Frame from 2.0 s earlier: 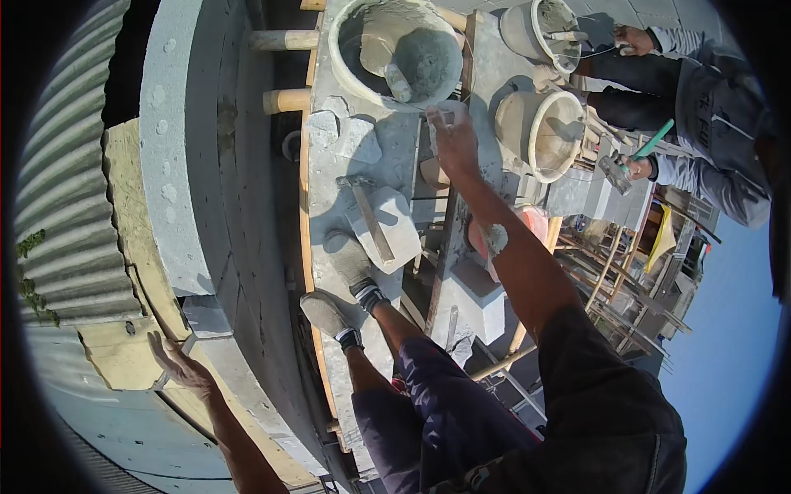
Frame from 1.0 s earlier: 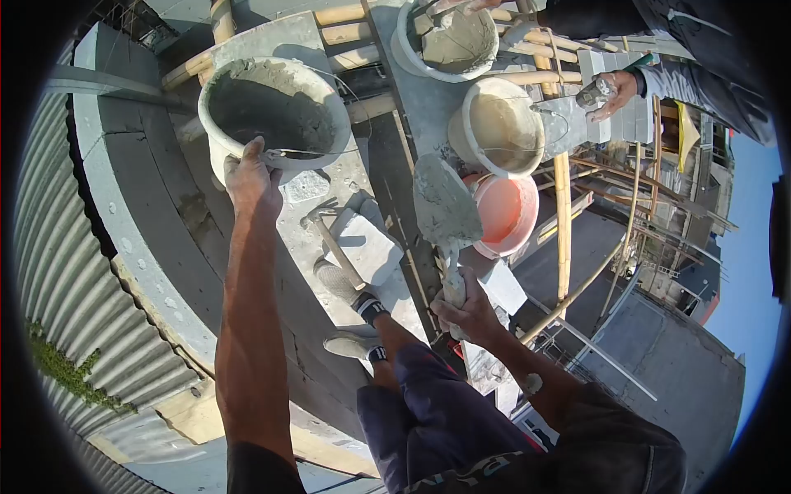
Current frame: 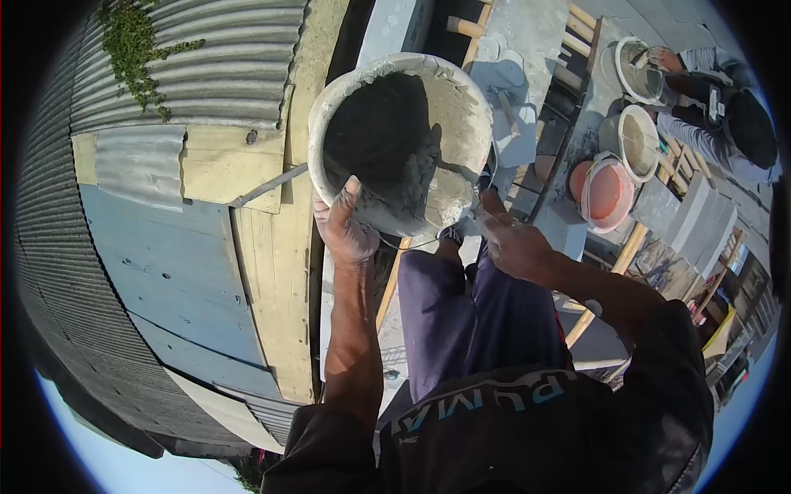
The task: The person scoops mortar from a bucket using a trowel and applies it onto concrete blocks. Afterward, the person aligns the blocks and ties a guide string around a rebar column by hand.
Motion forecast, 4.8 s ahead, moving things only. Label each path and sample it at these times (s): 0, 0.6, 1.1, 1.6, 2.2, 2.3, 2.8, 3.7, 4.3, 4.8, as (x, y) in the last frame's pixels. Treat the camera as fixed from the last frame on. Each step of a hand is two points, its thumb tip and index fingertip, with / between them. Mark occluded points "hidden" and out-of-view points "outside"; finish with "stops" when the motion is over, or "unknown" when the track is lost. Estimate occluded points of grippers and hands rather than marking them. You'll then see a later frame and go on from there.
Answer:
white mortar bucket with wire handle: (399, 144) (403, 220) (410, 225) (419, 209) (435, 201) (436, 204) (410, 222) (424, 267) (420, 278) (425, 271)
mortar-covered trowel: (454, 201) (430, 271) (431, 255) (435, 218) (421, 183) (419, 188) (401, 187) (368, 120) (373, 117) (380, 116)
left hand: (356, 179)/(342, 163) (369, 250)/(363, 260) (377, 262)/(375, 250) (405, 255)/(397, 247) (419, 259)/(416, 251) (416, 259)/(412, 252) (399, 263)/(394, 258) (415, 310)/(411, 305) (413, 318)/(409, 317) (416, 312)/(415, 307)
right hand: (495, 246)/(482, 213) (477, 303)/(469, 270) (492, 279)/(476, 249) (456, 237)/(459, 237) (449, 207)/(453, 205) (451, 213)/(454, 208) (454, 216)/(454, 194) (373, 162)/(385, 145) (405, 151)/(409, 127) (402, 155)/(411, 134)

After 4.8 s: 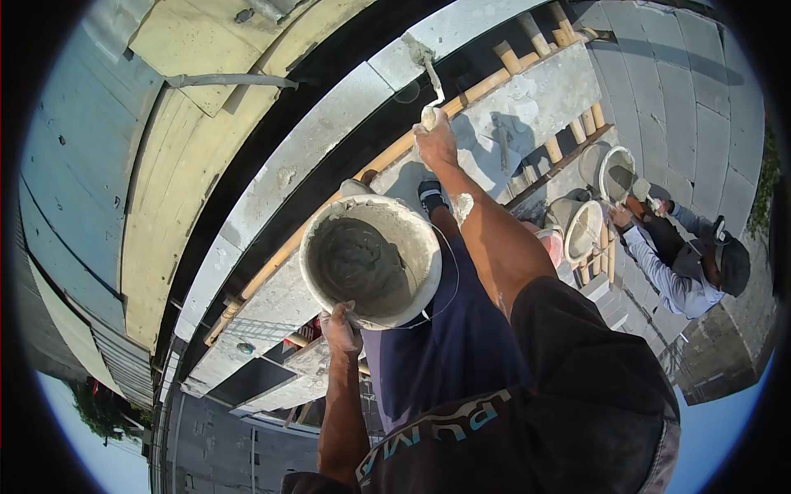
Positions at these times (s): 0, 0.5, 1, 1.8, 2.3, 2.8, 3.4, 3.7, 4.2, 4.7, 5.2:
white mortar bucket with wire handle: (370, 261) (378, 256) (379, 252) (395, 238) (406, 224) (416, 199) (418, 207) (415, 217) (439, 221) (392, 197) (399, 194)
mortar-covered trowel: (431, 77) (440, 77) (446, 68) (450, 65) (451, 62) (505, 53) (409, 187) (429, 213) (448, 234) (473, 126) (446, 57)
left hand: (347, 305)/(346, 298) (352, 300)/(348, 291) (352, 298)/(350, 289) (368, 284)/(363, 272) (383, 270)/(375, 257) (397, 250)/(388, 233) (401, 258)/(397, 245) (397, 258)/(391, 251) (419, 263)/(414, 255) (374, 237)/(367, 228) (388, 224)/(385, 227)
right hand: (417, 127)/(436, 113) (431, 128)/(449, 109) (452, 121)/(462, 100) (473, 113)/(477, 89) (492, 80)/(483, 67) (528, 88)/(529, 70) (445, 215)/(433, 199) (460, 226)/(458, 225) (479, 241)/(469, 244) (506, 171)/(498, 150) (482, 74)/(475, 62)

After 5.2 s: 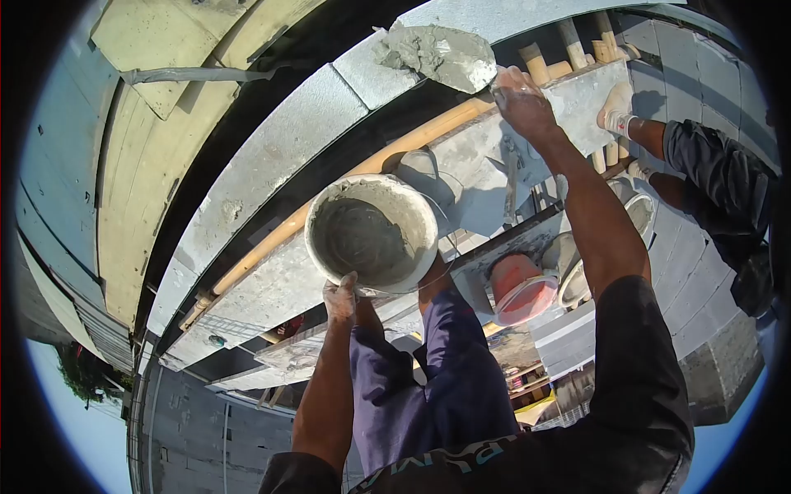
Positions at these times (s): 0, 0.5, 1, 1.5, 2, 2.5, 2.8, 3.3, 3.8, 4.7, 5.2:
white mortar bucket with wire handle: (371, 233) (372, 233) (370, 233) (370, 234) (367, 235) (365, 234) (362, 234) (357, 239) (339, 286) (351, 331) (347, 334)
mortar-covered trowel: (455, 59) (519, 41) (431, 93) (425, 109) (369, 28) (376, 2) outside (472, 161) (391, 235) (378, 352) (387, 310)
left hand: (353, 272)/(350, 272) (353, 272)/(353, 279) (355, 270)/(354, 279) (354, 269)/(356, 283) (353, 271)/(356, 273) (355, 275)/(361, 273) (354, 275)/(358, 271) (349, 284)/(349, 278) (331, 332)/(325, 324) (326, 369)/(326, 350) (328, 376)/(318, 348)
right hand: (503, 91)/(495, 73) (544, 85)/(547, 63) (448, 157)/(465, 137) (432, 149)/(424, 156) (436, 100)/(443, 72) outside outside (515, 273)/(525, 216) (446, 269)/(436, 249) (397, 373)/(401, 370) (399, 334)/(395, 319)

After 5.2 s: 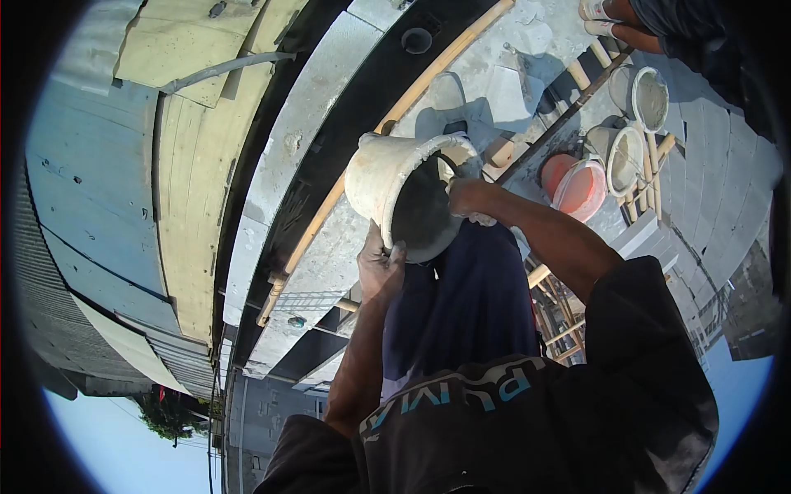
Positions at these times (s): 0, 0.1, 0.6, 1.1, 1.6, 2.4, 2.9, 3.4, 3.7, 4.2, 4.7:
white mortar bucket with wire handle: (412, 195) (411, 197) (409, 192) (403, 193) (392, 189) (392, 192) (395, 198) (408, 204) (433, 183) (507, 139) (566, 153)
mortar-covered trowel: (445, 186) (443, 193) (435, 195) (388, 198) (385, 152) (409, 153) (439, 171) (433, 194) (460, 163) (508, 140) (509, 159)
left hand: (401, 244)/(388, 218) (400, 248)/(390, 222) (379, 246)/(378, 238) (377, 249)/(377, 239) (373, 239)/(373, 230) (380, 242)/(373, 239) (387, 253)/(383, 245) (389, 258)/(387, 253) (412, 232)/(404, 222) (459, 182)/(449, 178) (503, 180)/(501, 174)
right hand: (461, 205)/(455, 196) (460, 208)/(449, 202) (449, 219)/(450, 225) (414, 225)/(409, 213) (451, 147)/(424, 130) (493, 150)/(463, 131) (468, 211)/(460, 192) (455, 219)/(457, 213) (492, 201)/(488, 180) (539, 190)/(540, 166) (542, 180)/(525, 160)

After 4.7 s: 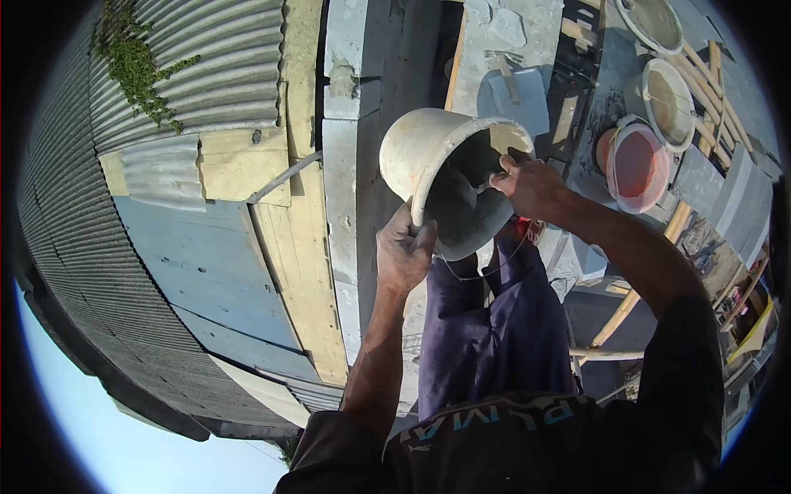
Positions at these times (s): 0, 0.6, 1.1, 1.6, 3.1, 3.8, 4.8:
white mortar bucket with wire handle: (455, 180) (449, 164) (460, 194) (461, 186) stops
mortar-covered trowel: (475, 188) (480, 169) (469, 157) (387, 103) (375, 136) (376, 109) (375, 130)
left hand: (432, 224)/(427, 220) (427, 209)/(422, 199) (432, 210)/(432, 202) (414, 219)/(405, 213) (356, 117)/(328, 93) stops
right hand: (519, 192)/(497, 180) (528, 197)/(518, 169) (486, 199)/(494, 177) (399, 136)/(407, 120) (391, 165)/(399, 151) (387, 136)/(396, 124) (394, 154)/(399, 140)

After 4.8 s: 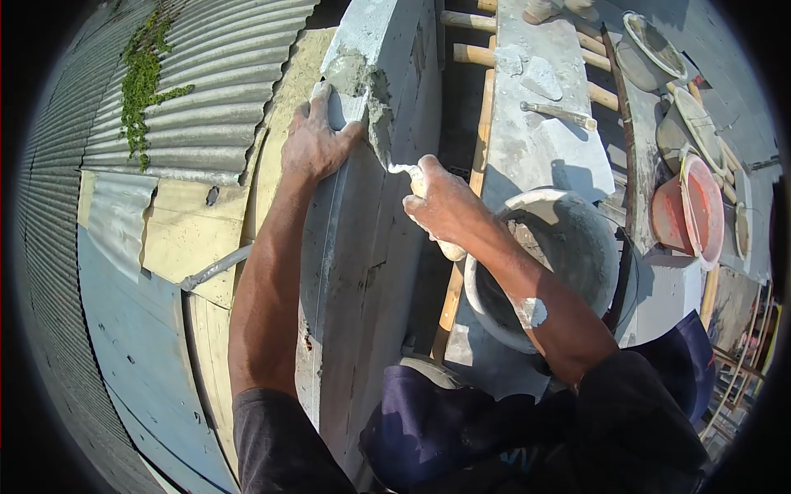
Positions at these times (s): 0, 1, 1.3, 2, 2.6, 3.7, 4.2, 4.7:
white mortar bucket with wire handle: (544, 269) (557, 258) (548, 217) (524, 222) (520, 212) (535, 226) (546, 240) (552, 295)
mortar-covered trowel: (386, 148) (636, 167) (627, 210) (573, 228) (626, 207) (633, 275) (614, 203) (569, 130)
left hand: (356, 126)/(320, 88) (497, 251)/(486, 245) (503, 158)/(470, 126) (476, 173)/(470, 166) (467, 158)/(464, 151) (487, 175)/(484, 162) (494, 215)/(496, 189) (508, 263)/(504, 248)
right hand: (416, 199)/(427, 178) (658, 234)/(659, 207) (655, 262)/(661, 229) (624, 249)/(619, 225) (647, 258)/(654, 234) (645, 310)/(649, 297) (652, 233)/(651, 214) (623, 148)/(614, 123)

